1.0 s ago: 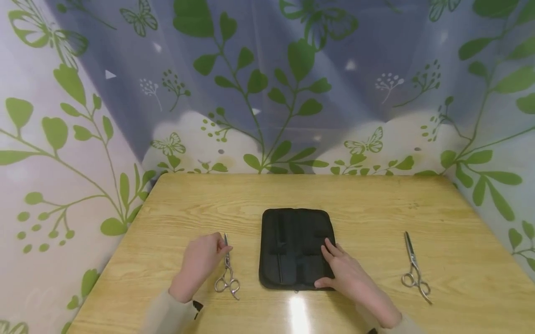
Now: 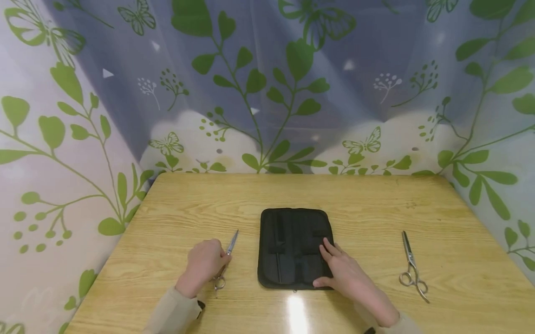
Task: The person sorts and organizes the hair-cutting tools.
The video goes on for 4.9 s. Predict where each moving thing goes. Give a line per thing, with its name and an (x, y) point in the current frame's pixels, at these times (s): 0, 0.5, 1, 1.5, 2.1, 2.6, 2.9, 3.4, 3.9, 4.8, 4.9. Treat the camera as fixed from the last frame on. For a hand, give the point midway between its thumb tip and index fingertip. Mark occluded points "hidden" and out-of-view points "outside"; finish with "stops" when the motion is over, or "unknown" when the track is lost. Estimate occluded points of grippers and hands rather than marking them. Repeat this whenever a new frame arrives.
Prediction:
silver pointed hair-cutting scissors: (226, 261) (223, 253) (228, 241) (275, 229) (300, 241) (309, 244) (320, 256) (327, 285) (324, 282) (319, 273) (318, 271)
left hand: (230, 258) (228, 249) (234, 235) (276, 222) (301, 236) (297, 226) (271, 224) (264, 237) stops
right hand: (314, 259) (315, 260) (314, 258) (296, 243) (297, 260) (307, 262) (321, 276) (330, 301) (329, 297) (325, 280) (323, 279)

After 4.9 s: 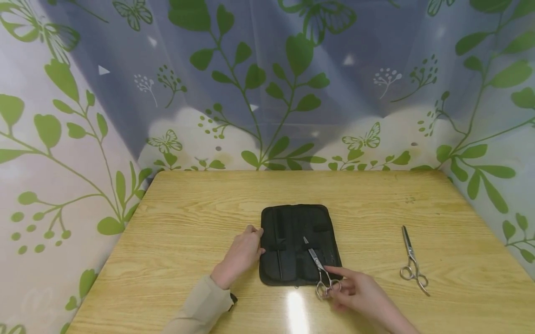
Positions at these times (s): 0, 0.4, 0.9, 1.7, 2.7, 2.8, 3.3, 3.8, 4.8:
silver pointed hair-cutting scissors: (319, 267) (316, 263) (316, 267) (312, 261) (310, 248) (309, 245) stops
right hand: (324, 275) (318, 272) (323, 283) (317, 277) (315, 264) (315, 262) (315, 256) (316, 262) (313, 258)

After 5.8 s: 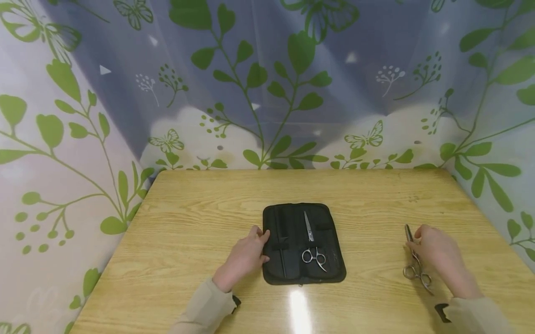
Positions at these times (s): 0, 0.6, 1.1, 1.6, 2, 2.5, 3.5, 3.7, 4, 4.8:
silver toothed thinning scissors: (415, 257) (414, 255) (413, 253) (409, 238) (375, 220) (337, 218) (328, 224) (324, 224) (320, 224) (315, 241)
left hand: (269, 240) (269, 240) (269, 240) (271, 235) (312, 242) (328, 241) (308, 220) (305, 217) (299, 208) (309, 215)

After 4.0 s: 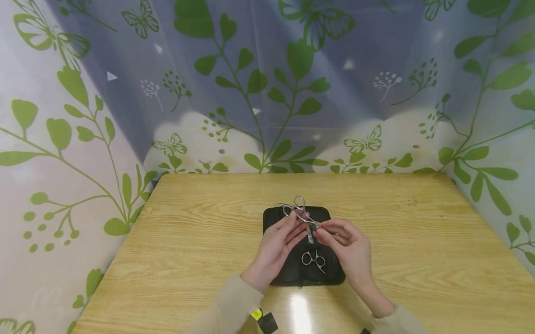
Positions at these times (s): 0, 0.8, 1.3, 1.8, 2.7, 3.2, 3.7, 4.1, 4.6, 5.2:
silver toothed thinning scissors: (318, 225) (313, 242) (310, 227) (310, 204) (313, 202) (316, 209) (319, 214) (321, 218) (324, 224) (324, 229)
left hand: (298, 210) (308, 217) (304, 201) (299, 184) (303, 181) (305, 185) (308, 191) (310, 195) (312, 200) (311, 204)
right hand: (318, 225) (311, 239) (322, 240) (326, 257) (330, 253) stops

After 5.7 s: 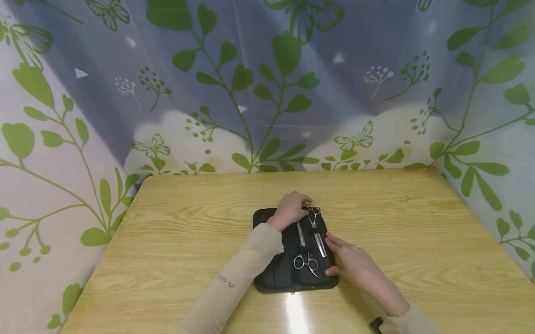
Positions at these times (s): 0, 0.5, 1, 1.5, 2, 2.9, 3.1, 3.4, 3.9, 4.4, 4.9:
left hand: (308, 206) (308, 214) (307, 217) (307, 218) (307, 218) (309, 219) (309, 218) (290, 202) (262, 212) (259, 218) (258, 221)

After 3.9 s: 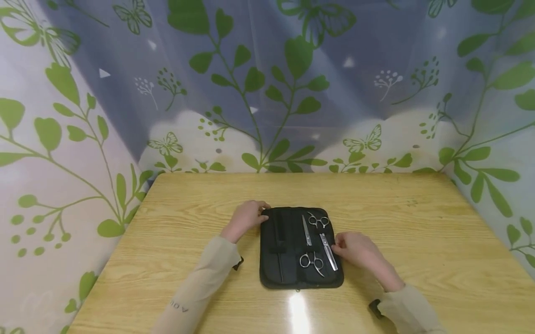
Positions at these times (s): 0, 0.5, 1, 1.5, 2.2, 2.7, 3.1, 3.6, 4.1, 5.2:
silver toothed thinning scissors: (324, 240) (326, 233) (321, 227) (313, 218) hidden hidden hidden hidden hidden hidden
black zippered tool case: (300, 247) (303, 246) (303, 244) (304, 243) (301, 250) (298, 251) (300, 251) (304, 248) (310, 246) (316, 248)
left hand: (269, 211) (267, 216) (265, 220) (265, 229) (265, 236) (264, 239) (265, 238) (268, 250) (272, 255) (294, 241)
right hand: (332, 245) (336, 234) (331, 225) (320, 216) (302, 237) (297, 252) (294, 259) (310, 260) (318, 260) (351, 233)

